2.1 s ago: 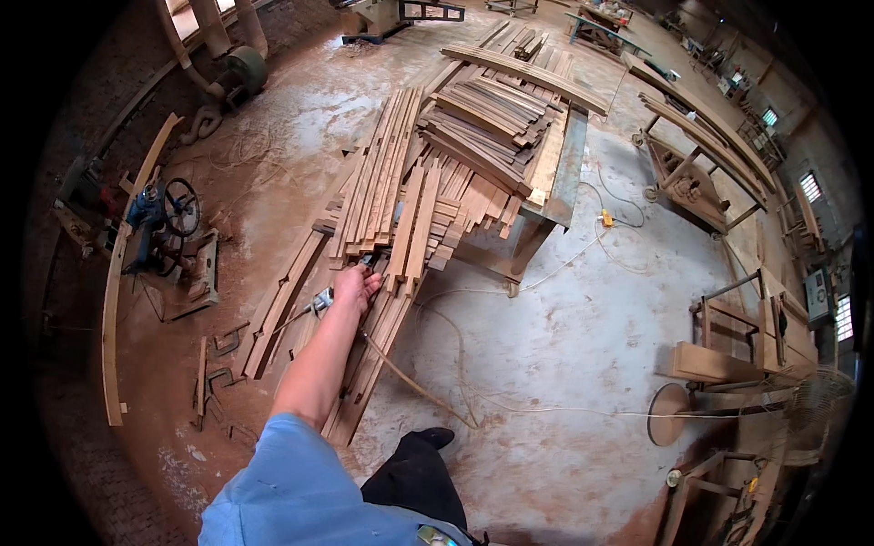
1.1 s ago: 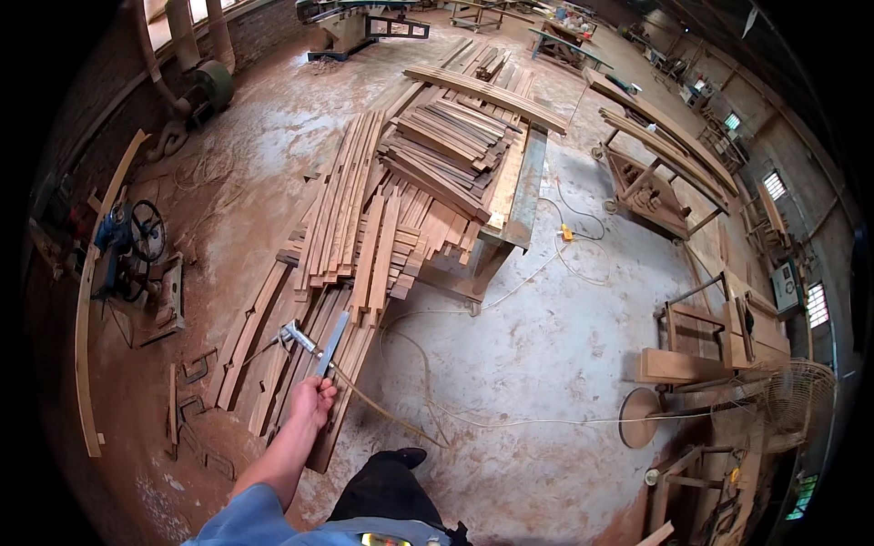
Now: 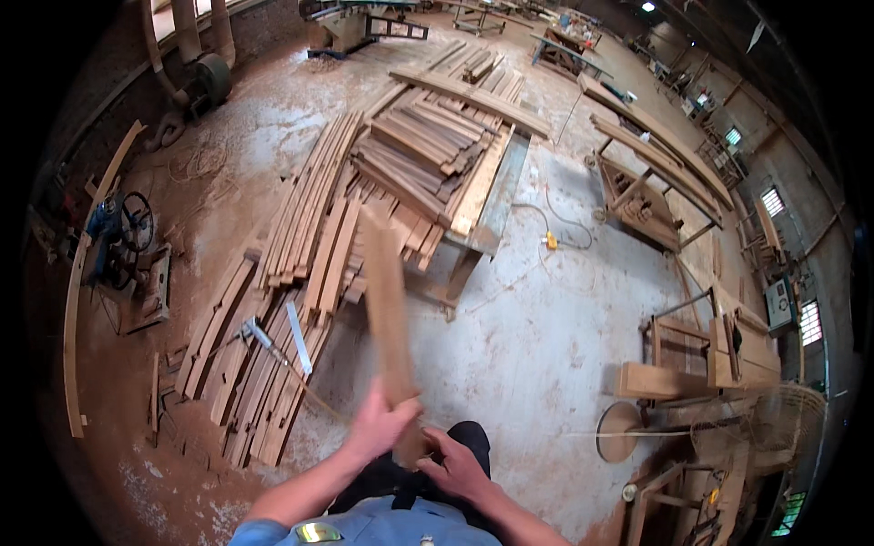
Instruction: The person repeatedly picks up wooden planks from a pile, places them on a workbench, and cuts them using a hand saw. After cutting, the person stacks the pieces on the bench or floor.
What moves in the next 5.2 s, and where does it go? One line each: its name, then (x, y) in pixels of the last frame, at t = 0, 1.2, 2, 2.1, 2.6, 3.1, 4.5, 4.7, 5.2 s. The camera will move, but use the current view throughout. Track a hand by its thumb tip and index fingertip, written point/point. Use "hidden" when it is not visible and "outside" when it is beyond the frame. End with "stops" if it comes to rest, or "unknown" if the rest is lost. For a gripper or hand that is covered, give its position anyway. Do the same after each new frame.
dark wooden push stick: hidden (478, 118) (594, 508) (564, 529) outside outside outside outside outside
light grooved wooden plank: (392, 334) (365, 309) (537, 408) (559, 449) outside outside outside outside outside
left hand: (414, 406)/(400, 384) (393, 391)/(379, 387) (500, 399)/(508, 418) (524, 440)/(522, 448) outside outside outside outside outside
right hand: (422, 454)/(431, 432) (503, 136)/(503, 142) (544, 516)/(528, 524) (512, 533)/(494, 532) outside outside outside outside outside

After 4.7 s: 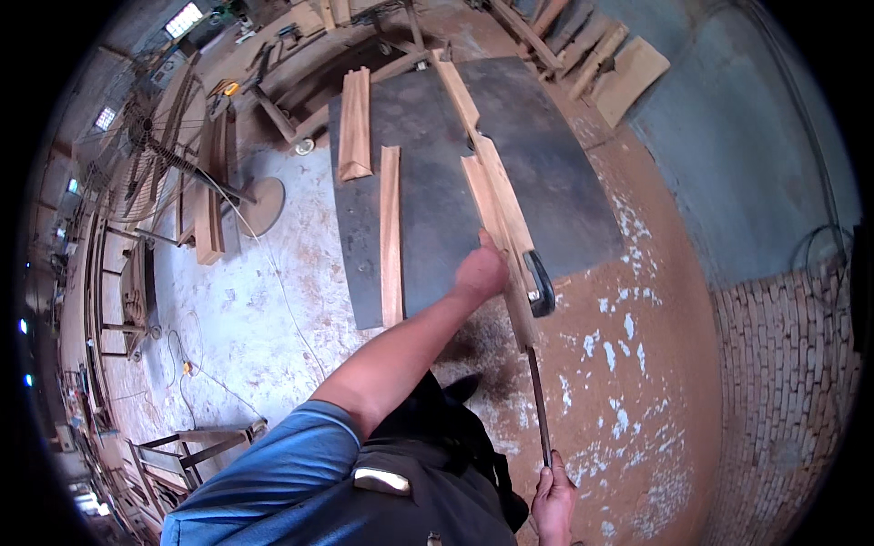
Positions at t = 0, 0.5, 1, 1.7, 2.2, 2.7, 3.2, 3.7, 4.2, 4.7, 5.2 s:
dark wooden push stick: (539, 409) (533, 379) (527, 354) (506, 276) (488, 216) (465, 149) (524, 213) (449, 268) (596, 236) (595, 382) (564, 365)
light grooved wooden plank: (500, 248) (490, 218) (482, 195) (463, 145) (452, 113) (435, 78) (422, 150) (430, 239) (414, 242) stops
light grooved wooden plank: (391, 239) (391, 239) (391, 239) (391, 239) (391, 239) (391, 239) (391, 239) (396, 240) (393, 256) (501, 312) (506, 291)
left hand: (502, 253)/(475, 230) (493, 225)/(466, 206) (483, 202)/(459, 185) (461, 151)/(447, 147) (448, 120)/(442, 122) (444, 95)/(429, 93) (423, 197)/(431, 182) (403, 268)/(385, 251) (379, 318)/(388, 296) (481, 301)/(495, 293) (492, 303)/(478, 271)
right hand: (546, 470)/(554, 453) (540, 442)/(551, 422) (534, 418)/(544, 401) (515, 338)/(524, 324) (496, 268)/(508, 260) (472, 192)/(481, 191) (474, 283)/(474, 290) (448, 322)/(464, 319) (547, 297)/(548, 284) (550, 415)/(559, 403) (533, 392)/(530, 393)

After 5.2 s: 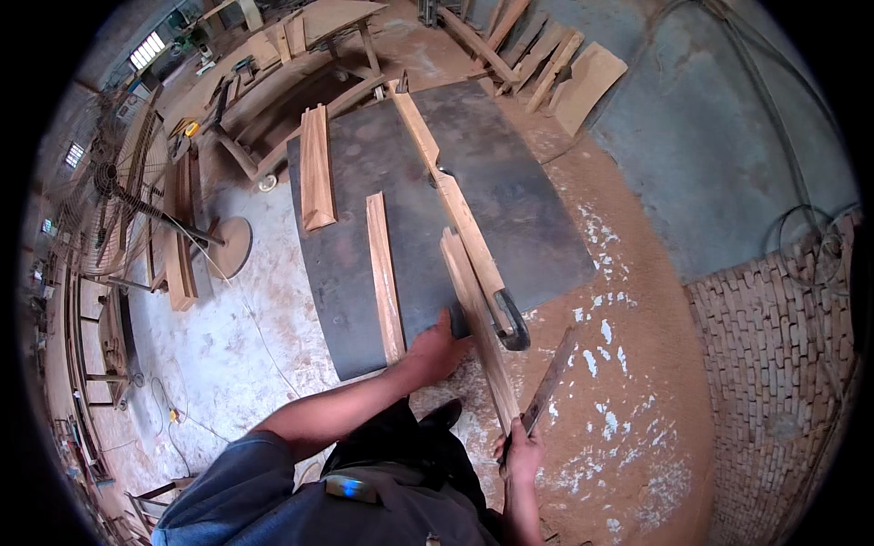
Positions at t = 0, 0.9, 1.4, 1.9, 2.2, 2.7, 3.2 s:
dark wooden push stick: (545, 389) (515, 435) (509, 408) (494, 369) (480, 323) (460, 273) (444, 244)
light grooved wooden plank: (481, 328) (473, 289) (459, 261) (446, 227) (432, 196) (416, 159) (408, 139)
left hand: (468, 340)/(451, 309) (469, 290)/(441, 264) (458, 262)/(429, 239) (441, 225)/(419, 211) (432, 196)/(417, 193) (416, 161)/(405, 161) (405, 142)/(401, 143)
right hand: (517, 419)/(514, 419) (524, 495)/(530, 479) (520, 465)/(526, 448) (507, 426)/(514, 410) (496, 388)/(502, 373) (474, 330)/(481, 322) (458, 289)/(464, 283)

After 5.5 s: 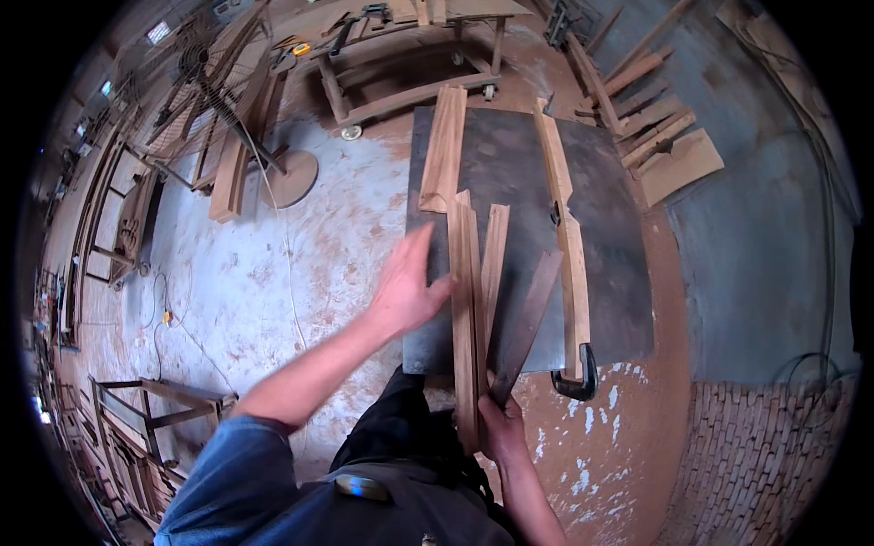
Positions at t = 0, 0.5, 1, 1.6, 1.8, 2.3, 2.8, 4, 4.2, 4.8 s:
dark wooden push stick: (526, 328) (497, 333) (496, 337) (457, 352) (479, 358) (536, 342) (527, 356) (532, 341) (525, 381) (545, 381)
light grooved wooden plank: (490, 289) (483, 306) (479, 312) (456, 314) (454, 319) (444, 325) (444, 325) (444, 322) (446, 321) (441, 304)
light grooved wooden plank: (464, 321) (448, 301) (456, 305) (437, 311) (436, 317) (425, 321) (425, 321) (426, 318) (428, 317) (423, 300)
light grooved wooden plank: (451, 147) (451, 147) (451, 147) (451, 147) (451, 147) (451, 147) (448, 150) (509, 263) (507, 290) (500, 354)
left hand: (450, 290)/(454, 263) (458, 310)/(443, 294) (469, 308)/(453, 291) (450, 337)/(431, 294) (458, 337)/(438, 288) (442, 222)/(441, 192) (450, 214)/(451, 197) (442, 320)/(435, 276) (452, 355)/(437, 302) (448, 310)/(444, 274)
right hand: (475, 397)/(474, 371) (480, 386)/(480, 378) (470, 386)/(469, 372) (442, 409)/(441, 397) (459, 411)/(455, 404) (502, 395)/(502, 387) (495, 405)/(494, 409) (498, 384)/(509, 384) (497, 415)/(509, 413) (502, 428)/(503, 427)

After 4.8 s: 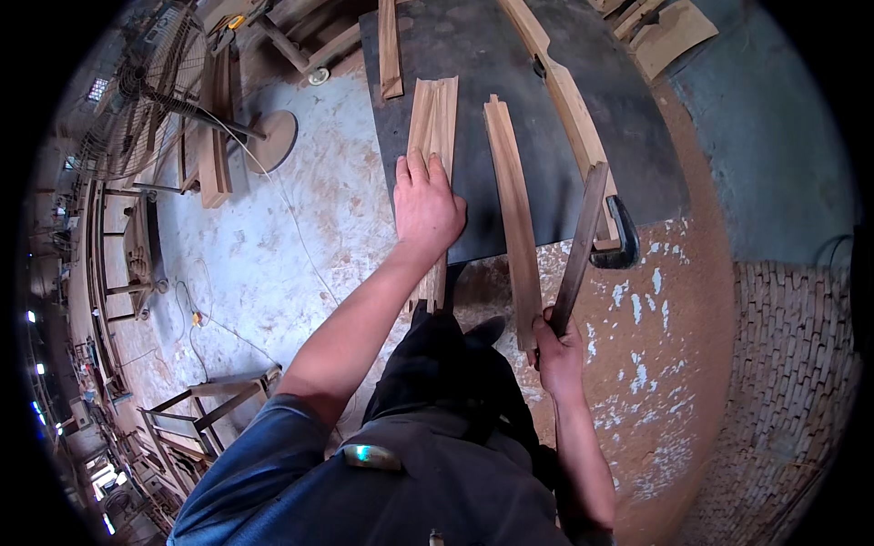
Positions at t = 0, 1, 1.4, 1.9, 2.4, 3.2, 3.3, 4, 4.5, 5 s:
dark wooden push stick: (578, 254) (621, 311) (624, 284) (605, 355) (586, 352) (588, 308) (587, 298) (574, 199) (562, 143) (529, 89)
light grooved wooden plank: (515, 225) (560, 217) (566, 189) (558, 187) (566, 178) (550, 136) (547, 128) (525, 64) (512, 32) (495, 5)
left hand: (448, 194)/(433, 156) (569, 238)/(537, 208) (566, 212)/(537, 182) (563, 192)/(534, 164) (562, 188)/(539, 167) (551, 148)/(524, 128) (546, 137)/(521, 120) (521, 72)/(502, 70) (499, 39)/(491, 42) (502, 28)/(483, 25)
right hand: (538, 319)/(541, 318) (582, 340)/(581, 329) (591, 310)/(584, 306) (597, 417)/(602, 397) (589, 416)/(595, 399) (598, 372)/(602, 359) (600, 360)/(602, 346) (590, 264)/(593, 255) (577, 187)/(579, 185) (545, 126)/(549, 129)

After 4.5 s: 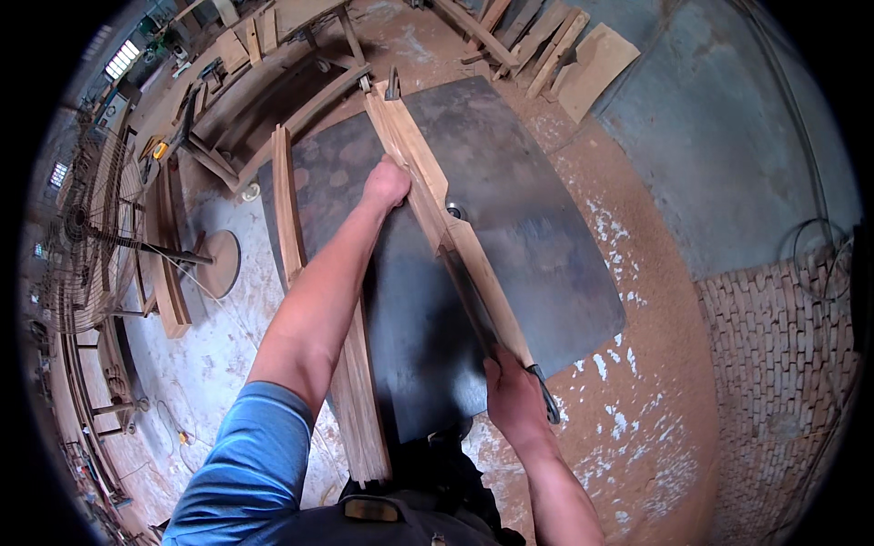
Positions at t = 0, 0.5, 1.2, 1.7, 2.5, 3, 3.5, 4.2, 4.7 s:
dark wooden push stick: (472, 308) (432, 248) (426, 266) (405, 359) (418, 372) (459, 369) (486, 377) (521, 403) (610, 387)
light grooved wooden plank: (365, 382) (365, 382) (365, 382) (365, 382) (360, 370) (356, 366) (357, 365) (355, 384) (355, 384)
light grooved wooden plank: (347, 388) (347, 388) (347, 388) (347, 388) (341, 375) (342, 368) (343, 366) (341, 385) (341, 385)
light grooved wooden plank: (407, 169) (380, 130) (358, 281) (356, 337) (371, 383) (364, 375) (368, 372) (368, 381) (368, 381)
light grooved wooden plank: (285, 203) (285, 203) (285, 203) (285, 203) (285, 203) (285, 203) (285, 203) (290, 206) (299, 226)
left hand: (398, 168)/(392, 170) (400, 153)/(381, 151) (382, 343)/(399, 296) (384, 365)/(371, 331) (397, 394)/(361, 354) (386, 376)/(351, 346) (389, 369)/(351, 341) (307, 219)/(292, 224) (273, 312)/(274, 283)
right hand: (492, 360)/(497, 346) (452, 297)/(459, 288) (413, 365)/(438, 363) (402, 429)/(424, 416) (408, 444)/(418, 440) (433, 438)/(440, 440) (457, 448)/(461, 447) (488, 459)/(490, 462) (551, 431)/(547, 425)

